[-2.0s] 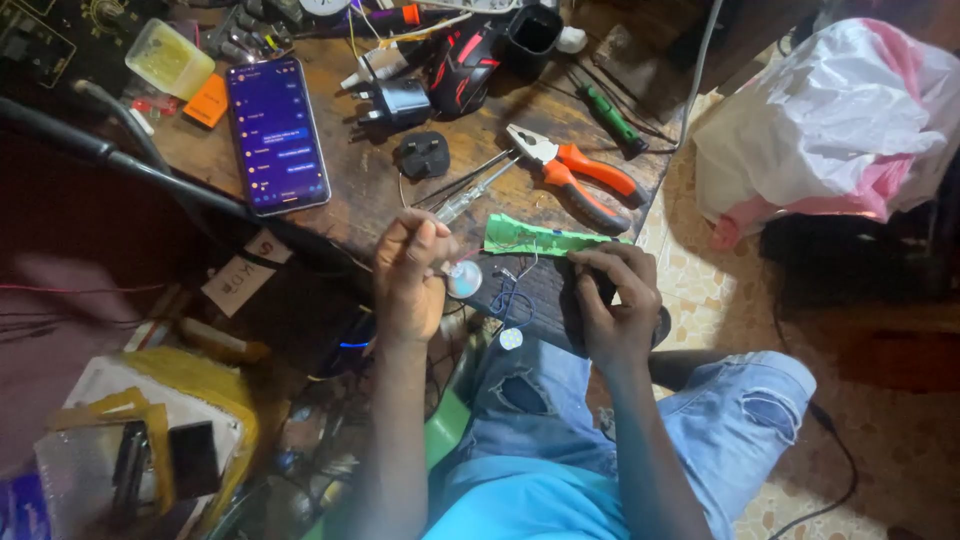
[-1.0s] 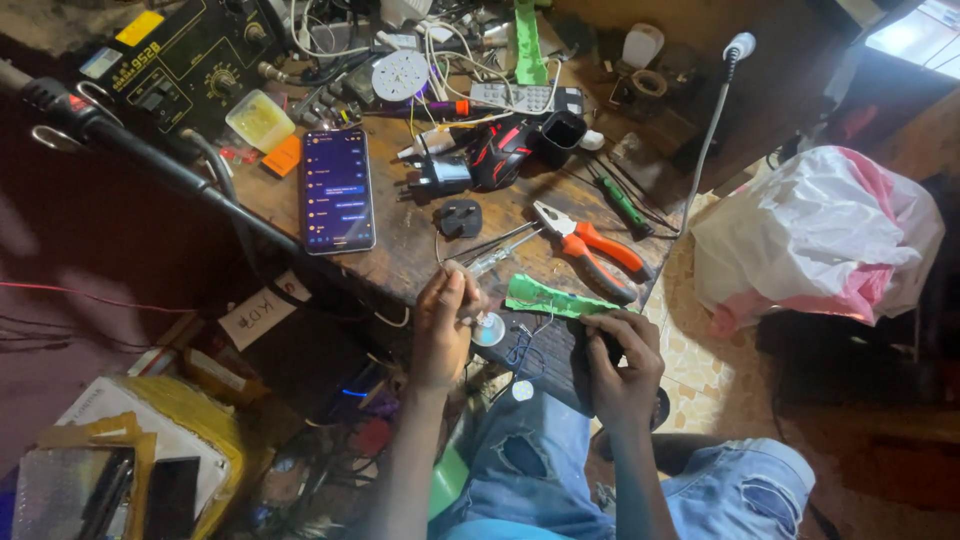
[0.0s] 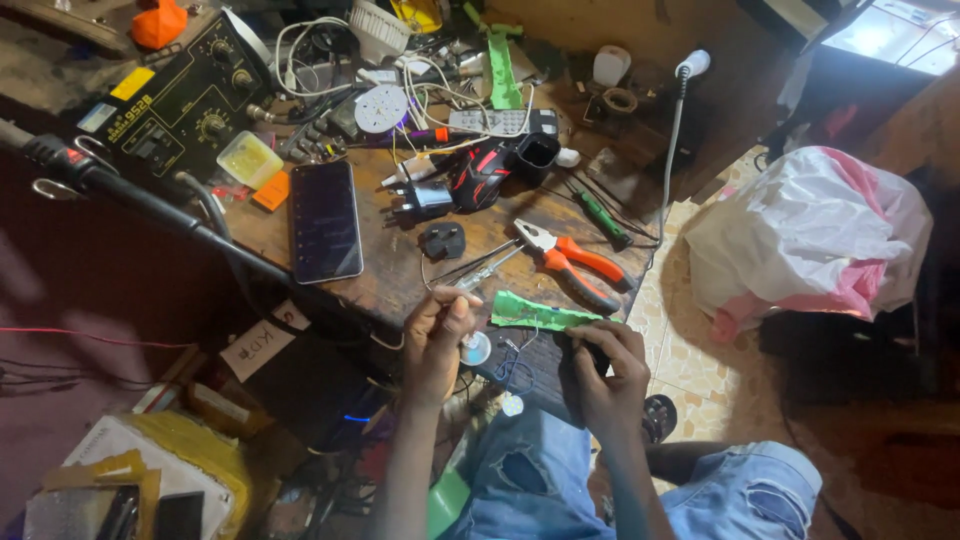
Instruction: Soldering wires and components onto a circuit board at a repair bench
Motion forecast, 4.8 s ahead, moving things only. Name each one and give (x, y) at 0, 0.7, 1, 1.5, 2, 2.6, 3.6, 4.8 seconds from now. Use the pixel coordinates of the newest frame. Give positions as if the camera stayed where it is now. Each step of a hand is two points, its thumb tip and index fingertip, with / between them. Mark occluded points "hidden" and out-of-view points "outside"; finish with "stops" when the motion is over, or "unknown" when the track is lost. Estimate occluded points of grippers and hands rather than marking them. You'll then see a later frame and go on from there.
left hand: (462, 302)/(474, 305) (468, 305)/(480, 306) (480, 307)/(483, 304) (481, 312)/(485, 308) (483, 312)/(485, 313) (495, 316)/(499, 315) (487, 318)/(489, 317) (476, 391)/(450, 306)
right hand: (580, 349)/(573, 330) (581, 345)/(571, 328) (580, 345)/(570, 328) (552, 342)/(545, 330) (491, 307)/(489, 302) (505, 312)/(509, 305) (533, 300)/(528, 303) (561, 343)/(570, 311)

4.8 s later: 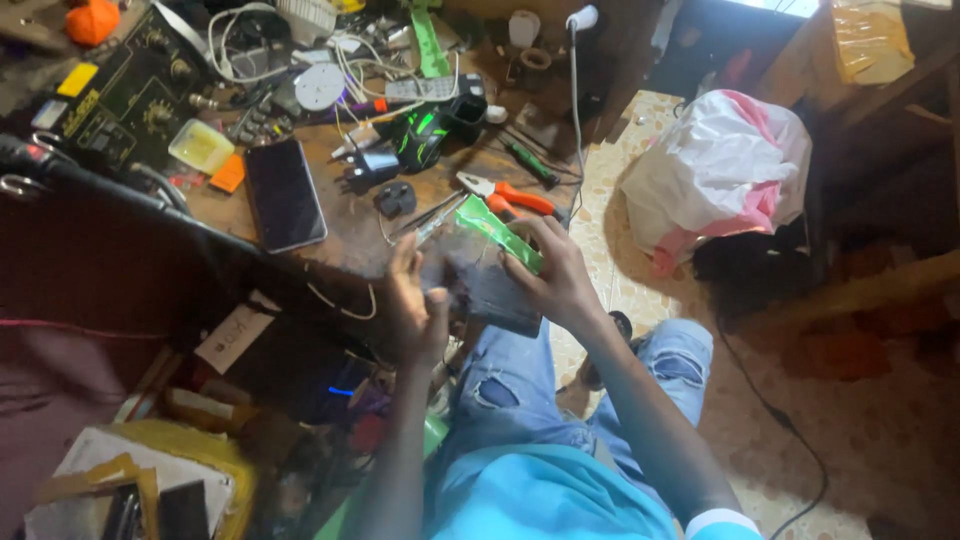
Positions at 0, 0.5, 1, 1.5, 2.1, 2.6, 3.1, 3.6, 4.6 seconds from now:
green plastic casing with wires: (498, 234) (415, 15) (427, 35) stops
yellow plastic casing: (348, 4) (348, 4) (348, 4) outside outside (376, 96) (382, 129) (393, 129) (504, 259)
left hand: (436, 298)/(407, 241) (466, 287)/(460, 311) (464, 272)/(463, 293) (458, 279)/(459, 300) (459, 271)/(454, 299) (459, 270)/(464, 286) (460, 269)/(465, 286) (457, 272)/(466, 286) (515, 268)/(487, 234)
right hand: (501, 255)/(505, 228) (418, 31)/(428, 26) (410, 1)/outside outside (368, 10)/outside (377, 39)/(374, 31) (389, 153)/(390, 103) (393, 152)/(398, 97) (535, 288)/(538, 216)

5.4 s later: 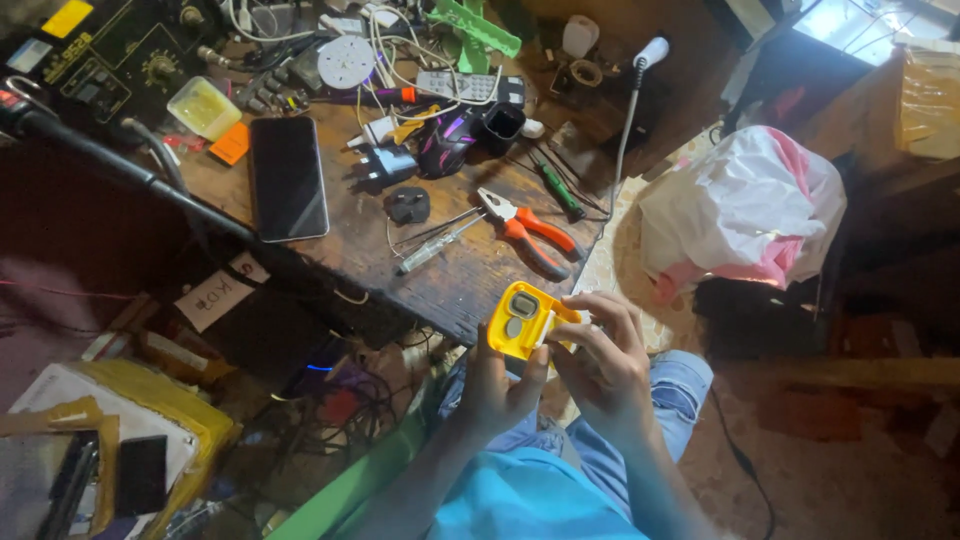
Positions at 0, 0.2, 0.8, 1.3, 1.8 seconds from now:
yellow plastic casing: (531, 324) (523, 320) (509, 321) (504, 253) (430, 29)
left hand: (546, 355)/(527, 314) (546, 350)/(517, 304) (519, 341)/(490, 295) (471, 284)/(461, 244) (471, 280)/(479, 274)
right hand: (546, 348)/(554, 330) (547, 345)/(547, 338) (521, 387)/(563, 290) (511, 302)/(530, 232) (439, 59)/(454, 17)

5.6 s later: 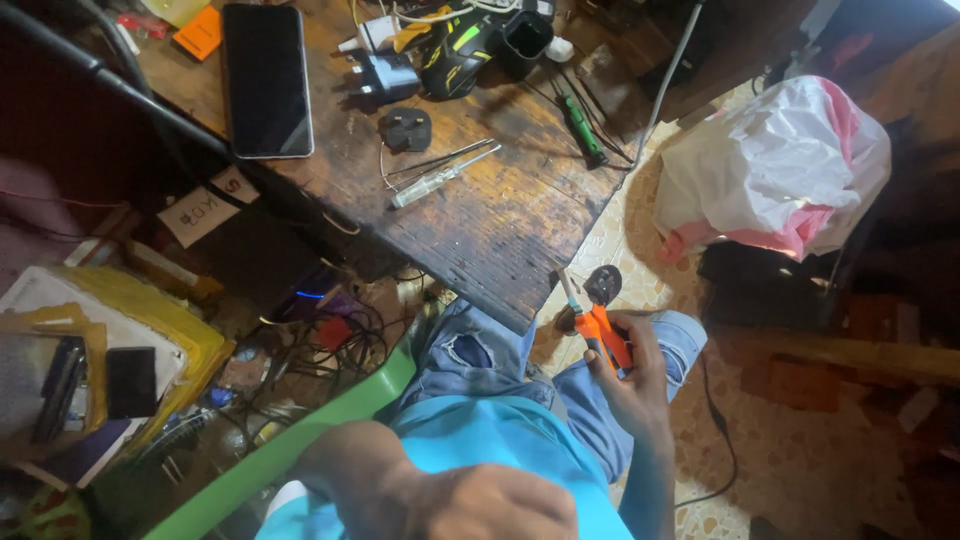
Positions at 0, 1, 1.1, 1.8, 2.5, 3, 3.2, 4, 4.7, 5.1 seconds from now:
orange-handled pliers: (595, 326) hidden hidden (600, 344) (588, 307) (584, 317) (582, 316) (583, 298) (544, 167) (537, 147)
small white plastic piece: (559, 50) (559, 50) (559, 50) hidden hidden (507, 216) (507, 220) (506, 232) (497, 224) (495, 212)
left hand: outside (717, 339)/(736, 305) (681, 338)/(697, 314) (575, 46)/(570, 52) (534, 215)/(529, 238) (521, 231)/(529, 215) (533, 234)/(527, 219) (529, 238)/(520, 223) (508, 231)/(507, 214) (502, 219)/(504, 197)
right hand: (587, 348)/(602, 322) (586, 372)/(599, 332) (590, 369)/(603, 329) (603, 370)/(611, 341) (586, 334)/(599, 302) (583, 338)/(594, 312) (580, 339)/(590, 312) (574, 325)/(594, 290) (537, 196)/(567, 157) (537, 188)/(556, 151)

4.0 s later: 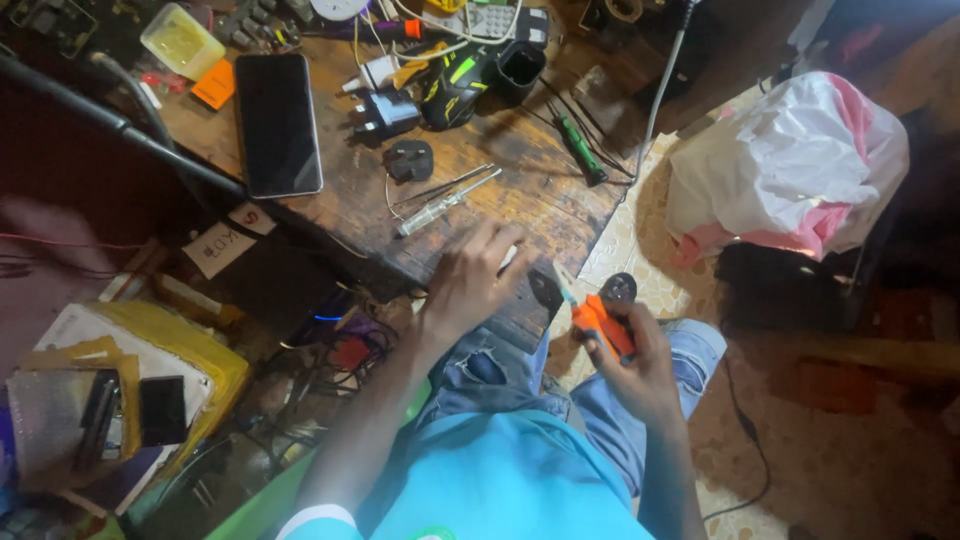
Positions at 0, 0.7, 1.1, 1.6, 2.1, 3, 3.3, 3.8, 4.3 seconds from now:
orange-handled pliers: (593, 315) (545, 189) (536, 171) stops
small white plastic piece: (509, 256) (499, 250) (496, 240) (498, 243) (498, 239) (508, 236) (502, 240) (501, 246) (503, 250)
left hand: (533, 259)/(523, 245) (512, 255)/(509, 238) (504, 244)/(505, 222) (492, 236)/(500, 231) (484, 228)/(500, 227) (498, 238)/(503, 229) (488, 231)/(502, 229) (489, 236)/(502, 231) (489, 239)/(498, 225)
right hand: (584, 344)/(602, 307) (539, 218)/(566, 178) (537, 211)/(554, 175) (500, 244)/(502, 232) (500, 253)/(507, 236) (510, 240)/(511, 233) (503, 245)/(510, 234) stops

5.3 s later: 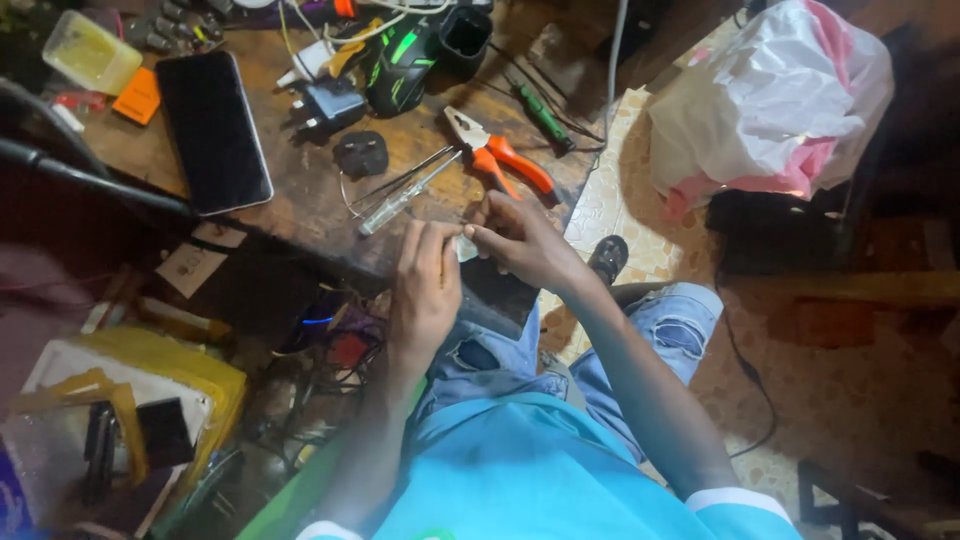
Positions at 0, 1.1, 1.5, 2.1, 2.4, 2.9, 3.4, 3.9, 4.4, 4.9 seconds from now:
green and black screwdriver: (543, 117) (543, 117) (543, 117) (525, 101) (528, 92) (569, 241) (501, 230) (494, 233) (486, 236) (492, 230)
left hand: (451, 240)/(461, 231) (442, 236)/(452, 227) (448, 235)/(454, 231) (450, 242)/(456, 244) (453, 247)/(451, 248) (465, 257)/(451, 226) stops
right hand: (465, 230)/(471, 231) (466, 245)/(472, 244) (463, 242)/(467, 239) (507, 156)/(529, 119) (513, 122)/(530, 75) (538, 248)/(535, 244) (452, 233)/(455, 225) (449, 233)/(448, 229) (442, 235)/(444, 230) (448, 230)/(445, 223)

